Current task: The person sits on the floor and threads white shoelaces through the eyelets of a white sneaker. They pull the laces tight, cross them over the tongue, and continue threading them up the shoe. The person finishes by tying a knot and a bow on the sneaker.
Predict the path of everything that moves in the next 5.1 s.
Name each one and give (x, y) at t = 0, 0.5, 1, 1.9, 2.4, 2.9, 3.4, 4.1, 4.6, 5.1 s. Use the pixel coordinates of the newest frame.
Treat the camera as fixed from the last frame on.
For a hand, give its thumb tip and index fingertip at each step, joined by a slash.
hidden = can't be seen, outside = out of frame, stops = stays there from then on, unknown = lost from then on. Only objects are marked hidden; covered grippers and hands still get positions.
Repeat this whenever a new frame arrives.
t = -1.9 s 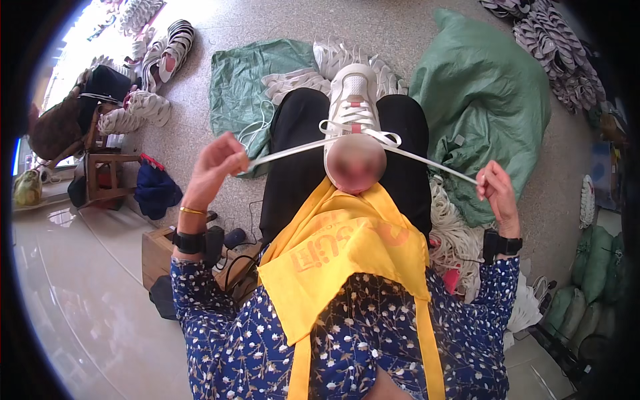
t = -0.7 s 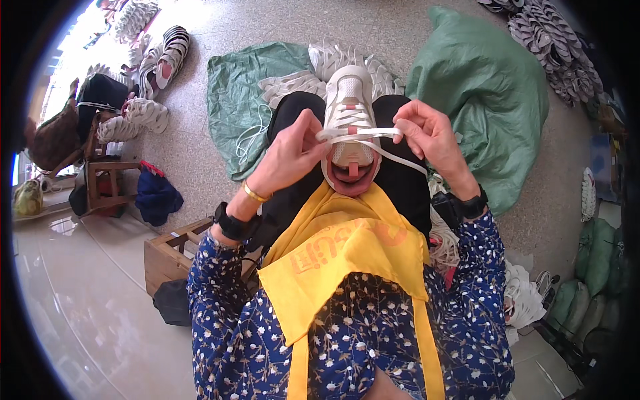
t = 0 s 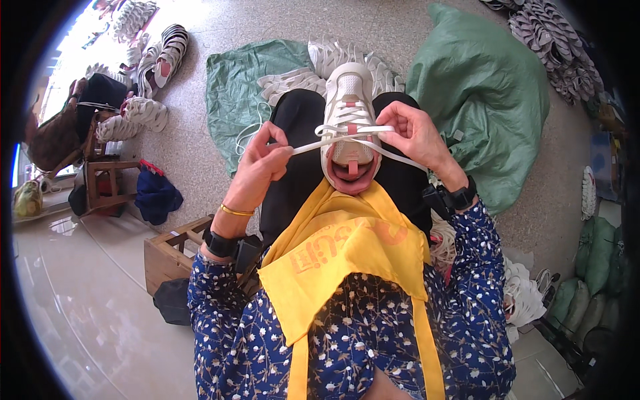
left hand: (291, 147)/(282, 144) (308, 143)/(294, 155) (318, 153)/(300, 166) (283, 156)/(277, 157) (241, 171)/(237, 174) (234, 176)/(232, 175) (241, 175)/(238, 174) (326, 152)/(318, 154) (321, 141)/(317, 139) (321, 142)/(317, 140)
right hand: (379, 131)/(380, 124) (381, 130)/(391, 129) (374, 130)/(386, 130) (410, 148)/(409, 142) (457, 164)/(456, 164) (462, 153)/(460, 151) (461, 164)/(459, 164) (400, 143)/(387, 144) (394, 151)/(388, 149) (393, 149)/(389, 145)

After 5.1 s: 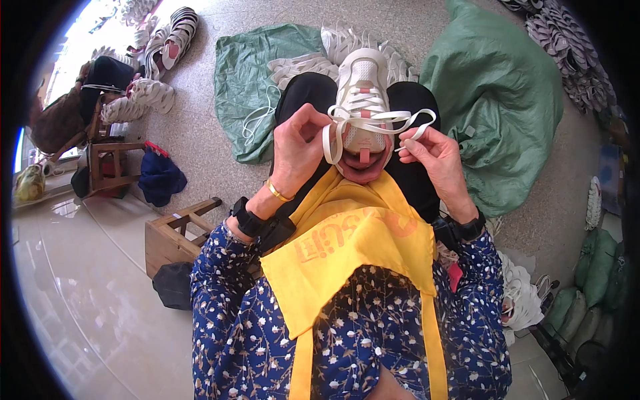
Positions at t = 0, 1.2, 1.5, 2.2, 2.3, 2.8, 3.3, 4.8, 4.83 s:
left hand: (332, 128)/(328, 127) (331, 116)/(328, 130) (331, 116)/(328, 133) (336, 123)/(338, 129) (339, 123)/(338, 128) (344, 130)/(337, 127) (345, 135)/(336, 127) (337, 125)/(330, 128) (336, 124)/(330, 127)
right hand: (407, 141)/(402, 136) (400, 129)/(402, 124) (393, 131)/(398, 125) (389, 146)/(398, 135) (389, 146)/(396, 137) (395, 140)/(396, 131) (385, 140)/(383, 128) (349, 138)/(349, 135) (349, 137)/(349, 135)

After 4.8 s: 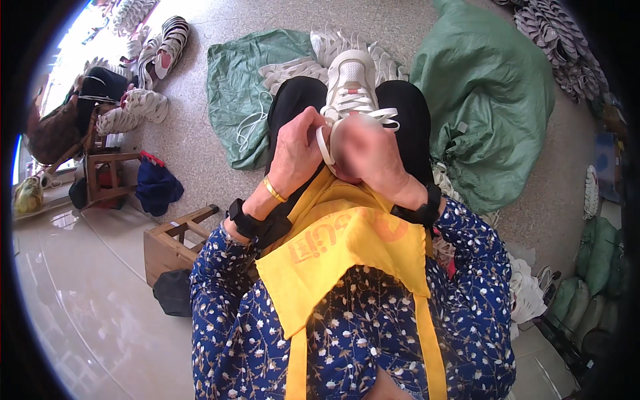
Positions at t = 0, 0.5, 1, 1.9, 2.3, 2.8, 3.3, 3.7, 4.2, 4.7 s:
white and pink sneaker upper: (352, 110) (350, 111) (352, 111) (352, 110) (353, 110) (350, 110) (344, 108) (330, 106) (351, 110) (299, 75)
white flat shoelace: (354, 108) (352, 119) (354, 120) (352, 118) (354, 118) (351, 117) (324, 100) (309, 100) (339, 102) (310, 61)
left hand: (327, 125)/(320, 129) (314, 123)/(311, 126) (320, 126)/(316, 126) (319, 145)/(305, 146) (335, 166)/(326, 162) (344, 178)/(341, 163) (326, 170)/(324, 156) (309, 166)/(299, 153) (347, 172)/(345, 164) (259, 95)/(248, 68)
right hand: (339, 137)/(340, 136) (375, 158)/(377, 158) (374, 185)/(376, 180) (377, 134)/(385, 133) (391, 129)/(393, 130) (380, 132)/(387, 127) (391, 118)/(391, 110) (369, 157)/(365, 147) (397, 125)/(399, 120) (392, 96)/(386, 97)

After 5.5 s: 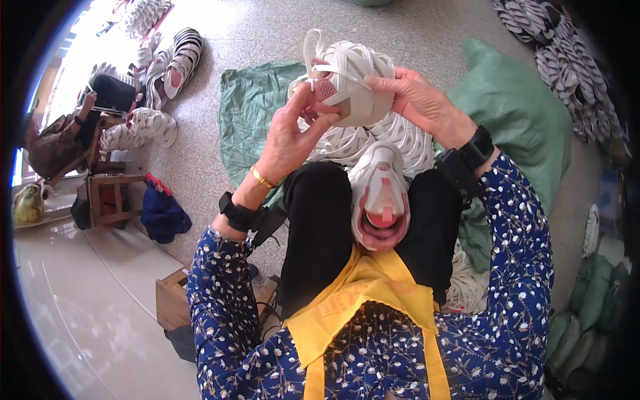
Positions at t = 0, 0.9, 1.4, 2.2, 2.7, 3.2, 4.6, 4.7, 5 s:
white and pink sneaker upper: (352, 84) (305, 102) (299, 117) (296, 126) (290, 125) hidden hidden hidden hidden
white and pink sneaker upper: (380, 192) (380, 192) (380, 192) (380, 192) (380, 192) (380, 192) (387, 160) (386, 159) (385, 155)
left hand: (336, 117)/(325, 100) (326, 158)/(320, 143) (314, 140)/(308, 129) (325, 130)/(321, 111) (316, 120)/(299, 106) (339, 136)/(329, 130) (368, 192)/(371, 176) (367, 192)/(371, 175) (381, 198)/(376, 176)
right hand: (371, 76)/(359, 72) (328, 117)/(316, 101) (328, 134)/(315, 128) (391, 190)/(390, 169) (412, 166)/(404, 152) (410, 189)/(410, 162) (401, 186)/(404, 155) (400, 186)/(404, 157) (400, 193)/(407, 156)

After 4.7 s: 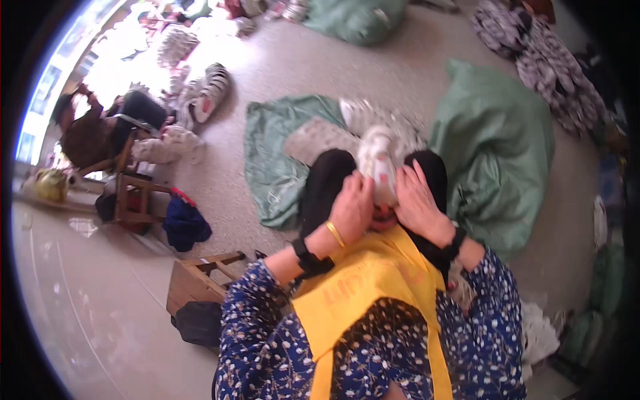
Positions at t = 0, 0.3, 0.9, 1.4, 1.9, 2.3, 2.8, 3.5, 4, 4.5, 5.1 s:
white flat shoelace: hidden hidden hidden hidden hidden hidden (471, 254) (457, 188) (452, 178) (454, 193) (435, 203)
left hand: (367, 201)/(370, 187) (378, 206)/(374, 187) (354, 206)/(353, 184) (354, 199)/(357, 183) (352, 199)/(353, 185) (352, 197)/(353, 184) (351, 195)/(353, 179) (391, 177)/(398, 167) (415, 164)/(416, 182) (370, 172)/(362, 184) (376, 189)/(375, 185)
right hand: (396, 197)/(398, 172) (396, 203)/(400, 171) (398, 217)/(395, 187) (469, 279)/(472, 274) (455, 269)/(458, 261) (458, 269)/(457, 267) (472, 248)/(471, 250) (458, 188)/(457, 188) (475, 183)/(474, 184) (503, 203)/(501, 206) (491, 201)/(494, 199)

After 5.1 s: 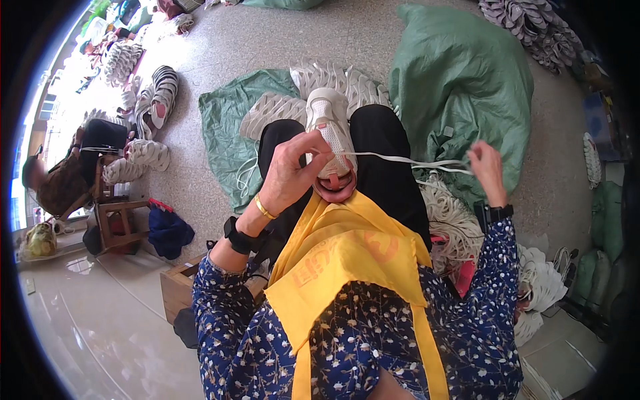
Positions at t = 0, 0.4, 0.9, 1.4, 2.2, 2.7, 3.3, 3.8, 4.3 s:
white flat shoelace: (402, 160) (341, 158) (343, 155) (345, 149) (358, 135) (356, 133) (344, 133) (349, 131) (346, 127)
left hand: (328, 156)/(325, 153) (331, 162)/(330, 157) (324, 155)/(317, 146) (327, 139)/(314, 135) stops
right hand: (473, 147)/(476, 145) (343, 160)/(335, 153) (350, 153)/(351, 151) (349, 151)/(353, 148) (348, 133)/(353, 131) (346, 131)/(350, 129) (342, 131)/(346, 129) stops

